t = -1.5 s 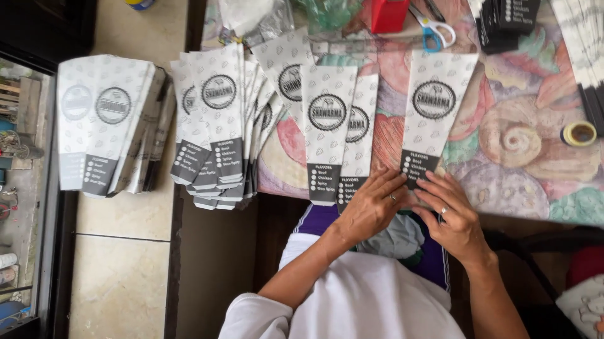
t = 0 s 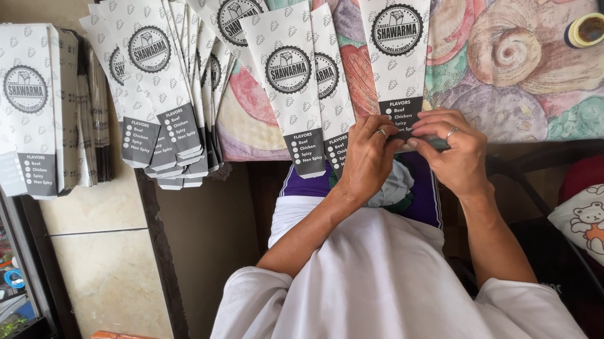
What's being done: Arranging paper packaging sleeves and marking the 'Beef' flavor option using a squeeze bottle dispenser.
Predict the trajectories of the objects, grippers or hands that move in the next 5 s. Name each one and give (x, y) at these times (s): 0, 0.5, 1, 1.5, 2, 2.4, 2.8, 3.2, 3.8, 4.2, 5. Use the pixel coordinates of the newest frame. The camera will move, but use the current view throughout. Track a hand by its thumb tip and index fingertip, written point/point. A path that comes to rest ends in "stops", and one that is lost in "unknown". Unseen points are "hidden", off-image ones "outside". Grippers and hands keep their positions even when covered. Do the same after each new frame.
white shawarma paper sleeve: (398, 58) (402, 58) (510, 42) (514, 44) (514, 44) (514, 44) (514, 44) (516, 45) (533, 48) stops
white shawarma paper sleeve: (293, 92) (293, 92) (390, 74) (413, 51) (413, 56) (411, 58) (412, 59) (435, 53) (475, 53) stops
white shawarma paper sleeve: (331, 99) (331, 99) (341, 73) (327, 70) (327, 70) (327, 70) (327, 70) (327, 70) (327, 70) (345, 68) (389, 62)
left hand: (400, 138)/(396, 134) (339, 143)/(365, 116) (408, 115)/(417, 93) (376, 150)/(367, 131) (410, 148)/(406, 142) (409, 138)/(404, 137) (399, 139)/(408, 133) (421, 138)/(443, 112) (439, 130)/(460, 110) (361, 126)/(380, 94) (386, 150)/(383, 145)
right hand: (407, 136)/(413, 133) (403, 136)/(403, 120) (502, 121)/(500, 106) (400, 159)/(411, 131) (412, 146)/(417, 141) (412, 139)/(419, 141) (424, 135)/(422, 136) (500, 121)/(501, 107) (522, 126)/(526, 110) (472, 131)/(476, 118) (392, 147)/(397, 143)

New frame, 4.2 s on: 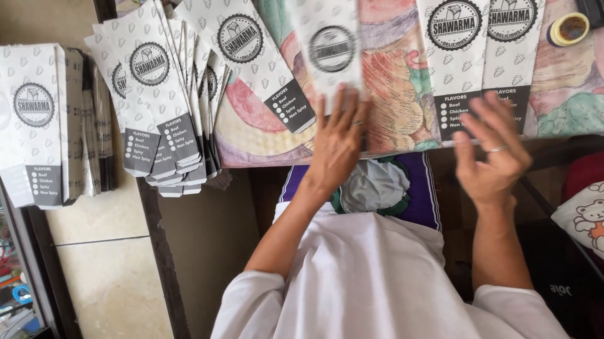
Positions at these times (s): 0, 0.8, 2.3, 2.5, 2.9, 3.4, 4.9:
white shawarma paper sleeve: (336, 73) (376, 66) (413, 58) stops
white shawarma paper sleeve: (259, 63) (259, 63) (259, 63) (259, 63) (356, 57) (372, 61) (371, 69)
left hand: (354, 129)/(371, 97) (378, 151)/(375, 146) (403, 136)/(417, 120) (341, 125)/(353, 105) (364, 129)/(371, 105) (382, 150)/(376, 138) (189, 119)/(185, 101)
right hand: (460, 129)/(464, 115) (384, 147)/(389, 144) (452, 128)/(454, 114) (448, 130)/(452, 116) (409, 135)/(408, 122) (388, 143)/(390, 132) (386, 138)/(385, 137)

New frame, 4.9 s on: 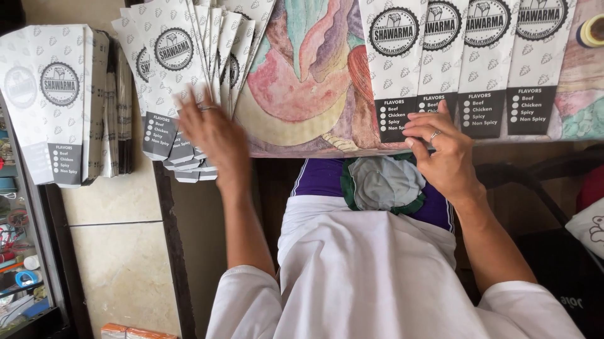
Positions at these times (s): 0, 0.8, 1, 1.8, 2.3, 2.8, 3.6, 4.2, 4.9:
white shawarma paper sleeve: (181, 75) (358, 64) stops
white shawarma paper sleeve: hidden (187, 79) (187, 79) (187, 79) (187, 79) (187, 79) (288, 72) (317, 70) (314, 72)
left hand: (212, 106)/(209, 88) (371, 119)/(371, 85) (365, 116)/(369, 84) (358, 148)/(358, 142) (358, 138)/(356, 133) (288, 122)/(295, 119) (340, 134)/(321, 101) (316, 121)/(326, 106) (322, 146)/(321, 142)
right hand: (405, 135)/(405, 134) (405, 138)/(404, 133) (408, 136)/(404, 134) (365, 146)/(368, 141) (367, 137)/(372, 137) (370, 137)/(371, 136) (369, 138)/(370, 133) (368, 138)/(364, 132) (328, 142)/(334, 143)

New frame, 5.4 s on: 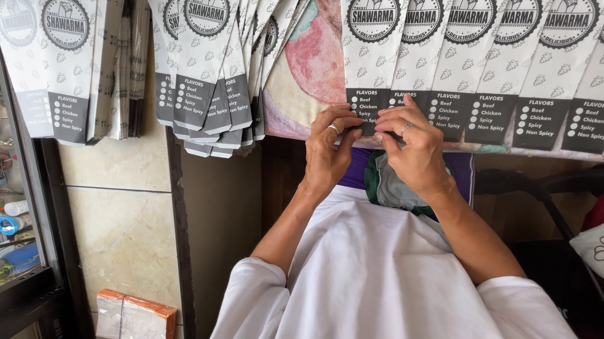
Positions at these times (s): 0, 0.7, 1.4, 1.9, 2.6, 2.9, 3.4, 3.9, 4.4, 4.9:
white shawarma paper sleeve: (200, 44) (237, 47) (324, 51) (320, 49) (325, 50) stops
white shawarma paper sleeve: hidden (187, 54) (187, 54) (187, 54) (187, 54) (187, 54) (187, 54) (183, 48) (244, 54) (276, 49)
left hand: (359, 128)/(361, 123) (232, 88)/(223, 77) (321, 104)/(325, 79) (323, 115)/(318, 90) (319, 131)/(316, 129) (311, 125)/(315, 122) (282, 122)/(295, 117) (246, 71)/(211, 44) (253, 72)/(247, 52) (294, 88)/(289, 63)
right hand: (375, 128)/(378, 130) (373, 131)/(377, 132) (374, 131)/(376, 133) (373, 130)/(370, 126) (326, 131)/(332, 131) (332, 127)/(337, 129) (335, 128)/(337, 130) (335, 129)/(336, 133) (335, 130)/(336, 134) (333, 130)/(328, 132)

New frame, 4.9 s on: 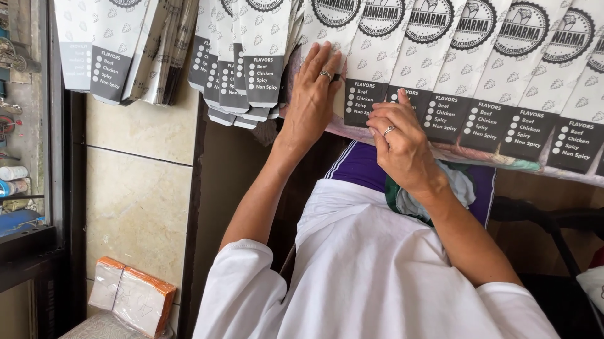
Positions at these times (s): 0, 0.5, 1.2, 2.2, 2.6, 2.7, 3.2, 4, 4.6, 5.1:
left hand: (336, 79)/(338, 53) (311, 119)/(306, 112) (309, 107)/(307, 107) (321, 115)/(343, 110) (540, 131)/(564, 121) (600, 153)/outside (597, 176)/outside (576, 183)/outside (601, 185)/outside (597, 155)/outside
right hand: (373, 123)/(369, 124) (315, 123)/(322, 118) (324, 113)/(330, 116) (478, 99)/(484, 95) outside outside outside outside outside outside

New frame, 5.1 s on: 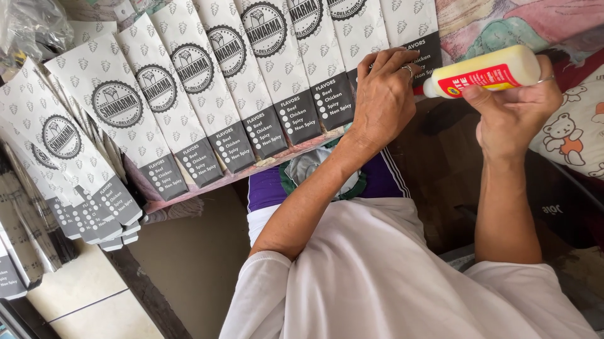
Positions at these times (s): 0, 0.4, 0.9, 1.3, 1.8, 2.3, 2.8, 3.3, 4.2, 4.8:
glue bottle with red nozzle: (482, 75) (486, 74) (535, 72) (458, 83) (467, 85) (475, 85) (440, 94) (442, 92) (385, 106) (406, 103)
left hand: (403, 78)/(416, 72) (395, 80)/(415, 71) (389, 76)/(401, 68) (377, 116)/(373, 97) (373, 121)/(375, 93) (381, 109)/(374, 96) (353, 105)/(373, 95) (353, 106)/(374, 95) (339, 135)/(338, 113) (338, 119)/(338, 114)
right hand: (468, 83)/(507, 66) (472, 82)/(512, 61) (525, 78)/(577, 54) (442, 94)/(477, 69) (447, 95)/(486, 71) (459, 95)/(497, 75) (427, 102)/(459, 82) (431, 101)/(464, 78) (374, 117)/(395, 95) (394, 114)/(420, 90)

